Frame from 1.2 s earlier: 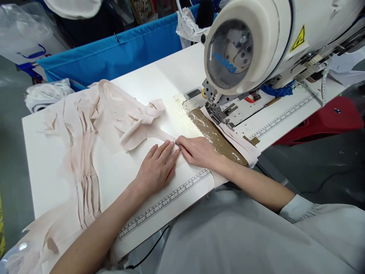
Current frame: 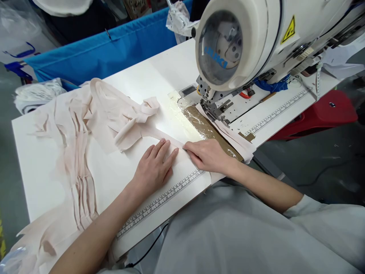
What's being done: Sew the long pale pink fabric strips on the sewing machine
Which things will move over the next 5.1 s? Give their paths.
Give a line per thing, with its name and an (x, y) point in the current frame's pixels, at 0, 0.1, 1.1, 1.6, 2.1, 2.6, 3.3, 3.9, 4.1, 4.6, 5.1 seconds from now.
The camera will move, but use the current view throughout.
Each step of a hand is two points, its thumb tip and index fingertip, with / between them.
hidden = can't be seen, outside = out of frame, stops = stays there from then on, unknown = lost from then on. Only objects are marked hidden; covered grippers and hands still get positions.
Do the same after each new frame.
small metal scraper tool: (185, 149) (192, 150) (196, 154) (196, 152) (204, 155) (203, 155) (200, 152) (188, 146) (188, 147) (195, 150) (206, 157)
long pale pink fabric strip: (179, 150) (182, 152) (188, 155) (188, 151) (195, 154) (197, 153) (194, 153) (187, 153) (187, 154) (192, 156) (198, 159)
left hand: (169, 164)/(177, 151) (169, 164)/(176, 151) (174, 168)/(184, 154) (184, 173)/(193, 159) (186, 172)/(196, 159) (190, 173)/(201, 160) (179, 167)/(190, 151) (179, 166)/(186, 151) (179, 166)/(186, 151) (180, 170)/(190, 155) (181, 170)/(191, 155)
right hand: (190, 151)/(187, 152) (195, 150)/(192, 152) (204, 157)/(202, 159) (200, 155)/(196, 155) (212, 158)/(209, 160) (209, 158)/(203, 158) (209, 157)/(205, 158) (193, 148)/(188, 148) (194, 150)/(191, 151) (200, 152)/(194, 151) (212, 158)/(209, 161)

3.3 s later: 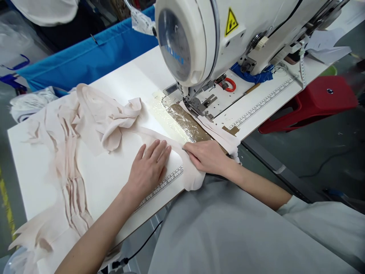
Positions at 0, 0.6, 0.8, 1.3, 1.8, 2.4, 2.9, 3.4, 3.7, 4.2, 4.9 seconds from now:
small metal scraper tool: (184, 148) (173, 143) (172, 144) (179, 147) (190, 152) (188, 151) (197, 154) (186, 146) (184, 146) (195, 145) (189, 149)
long pale pink fabric strip: (178, 150) (172, 150) (172, 151) (177, 153) (182, 156) (186, 158) (187, 162) (183, 157) (185, 158) (188, 157) (187, 160)
left hand: (164, 164)/(174, 148) (164, 163)/(170, 148) (164, 163)/(171, 148) (166, 166)/(175, 151) (167, 167)/(176, 152) (175, 171)/(184, 155) (172, 166)/(180, 152) (174, 165)/(182, 152) stops
right hand: (193, 153)/(190, 154) (177, 144)/(174, 145) (178, 146)/(176, 148) (183, 148)/(179, 148) (195, 154)/(193, 157) (192, 153)/(188, 153) (203, 156)/(200, 159) (191, 148)/(186, 148) (189, 149)/(185, 149) (200, 148)/(195, 148) (193, 151)/(190, 150)

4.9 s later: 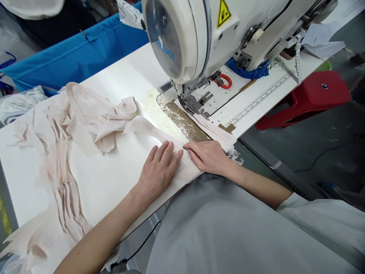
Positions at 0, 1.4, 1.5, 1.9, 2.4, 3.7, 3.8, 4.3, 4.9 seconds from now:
small metal scraper tool: (185, 148) (189, 149) (193, 146) (192, 142) (174, 137) (171, 138) (172, 140) (170, 141) (178, 142)
long pale pink fabric strip: (183, 159) (180, 158) (181, 158) (177, 158) (171, 155) (171, 156) (173, 156) stops
left hand: (172, 164)/(181, 152) (164, 161)/(172, 149) (164, 161)/(172, 149) (154, 157)/(163, 143) (158, 160)/(164, 145) (160, 159)/(166, 146) (160, 160)/(167, 147) (161, 160)/(169, 147) (161, 160)/(170, 148)
right hand: (190, 150)/(186, 149) (194, 151)/(190, 153) (198, 148)/(192, 146) (193, 145)/(190, 140) (175, 137)/(177, 140) (175, 139)/(172, 139) (176, 142)/(172, 141) (174, 144)/(171, 144) (182, 143)/(179, 143)

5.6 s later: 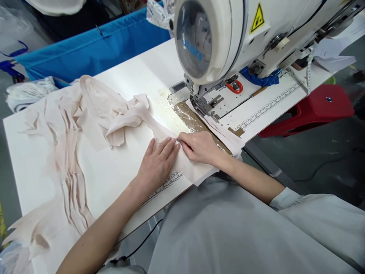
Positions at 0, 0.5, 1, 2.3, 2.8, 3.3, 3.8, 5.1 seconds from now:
small metal scraper tool: (179, 139) (190, 143) (189, 146) (182, 141) (196, 145) (191, 145) (201, 151) (206, 155)
long pale pink fabric strip: (182, 156) (185, 156) (187, 158) (181, 152) (187, 155) (189, 155) (191, 155) (191, 151)
left hand: (170, 158)/(179, 146) (174, 161)/(181, 147) (176, 162)/(182, 148) (177, 162)/(183, 148) (176, 162)/(182, 148) (176, 164)/(185, 150) (174, 162)/(185, 150) (183, 167)/(194, 154)
right hand: (183, 143)/(182, 144) (194, 144)/(188, 142) (196, 149)/(191, 151) (186, 143)/(183, 142) (200, 147)/(196, 149) (195, 148)/(191, 147) (207, 154)/(203, 157) (213, 158)/(208, 161)

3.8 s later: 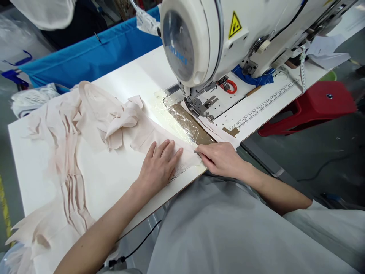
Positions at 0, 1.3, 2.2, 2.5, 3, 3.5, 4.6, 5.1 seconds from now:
small metal scraper tool: (196, 151) (201, 155) (205, 155) (230, 148) (218, 178) (229, 178) (242, 208) (253, 200)
long pale pink fabric strip: (186, 155) (186, 152) (188, 153) (195, 149) (195, 159) (197, 163) (193, 160) (197, 194)
left hand: (170, 162)/(180, 150) (179, 167)/(189, 154) (183, 169)/(193, 156) (180, 159)/(185, 149) (155, 150)/(155, 141) (155, 144)/(155, 138) (149, 140)/(150, 133) (129, 152)/(130, 153)
right hand: (202, 154)/(198, 157) (207, 157)/(204, 161) (212, 155)/(208, 158) (237, 151)/(236, 154) (224, 178)/(222, 181) (244, 212)/(237, 216) (244, 208)/(250, 218) unknown

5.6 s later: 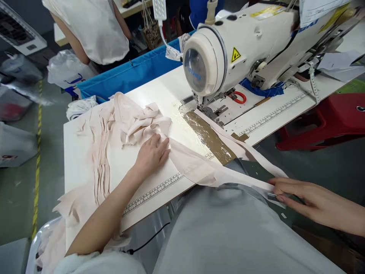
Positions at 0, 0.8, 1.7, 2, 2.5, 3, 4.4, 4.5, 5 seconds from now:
small metal scraper tool: (271, 196) (175, 140) (184, 144) (179, 144) (179, 145) (186, 147) (190, 150) (190, 151) (203, 152)
long pale pink fabric strip: (198, 169) (182, 163) (184, 162) (183, 163) (182, 163) (184, 163) (189, 165) (190, 165) (193, 164)
left hand: (168, 148)/(168, 140) (170, 153)/(173, 144) (169, 155)/(172, 146) (171, 157)/(175, 147) (172, 159)/(176, 148) (172, 159)/(180, 149) (178, 164)/(186, 155) stops
right hand: (278, 195)/(282, 193) (176, 143)/(176, 142) (186, 144)/(184, 145) (181, 144)/(180, 145) (182, 147)/(180, 148) (189, 148)/(187, 148) (193, 152)/(190, 152) (192, 152)/(189, 152) (207, 154)/(205, 156)

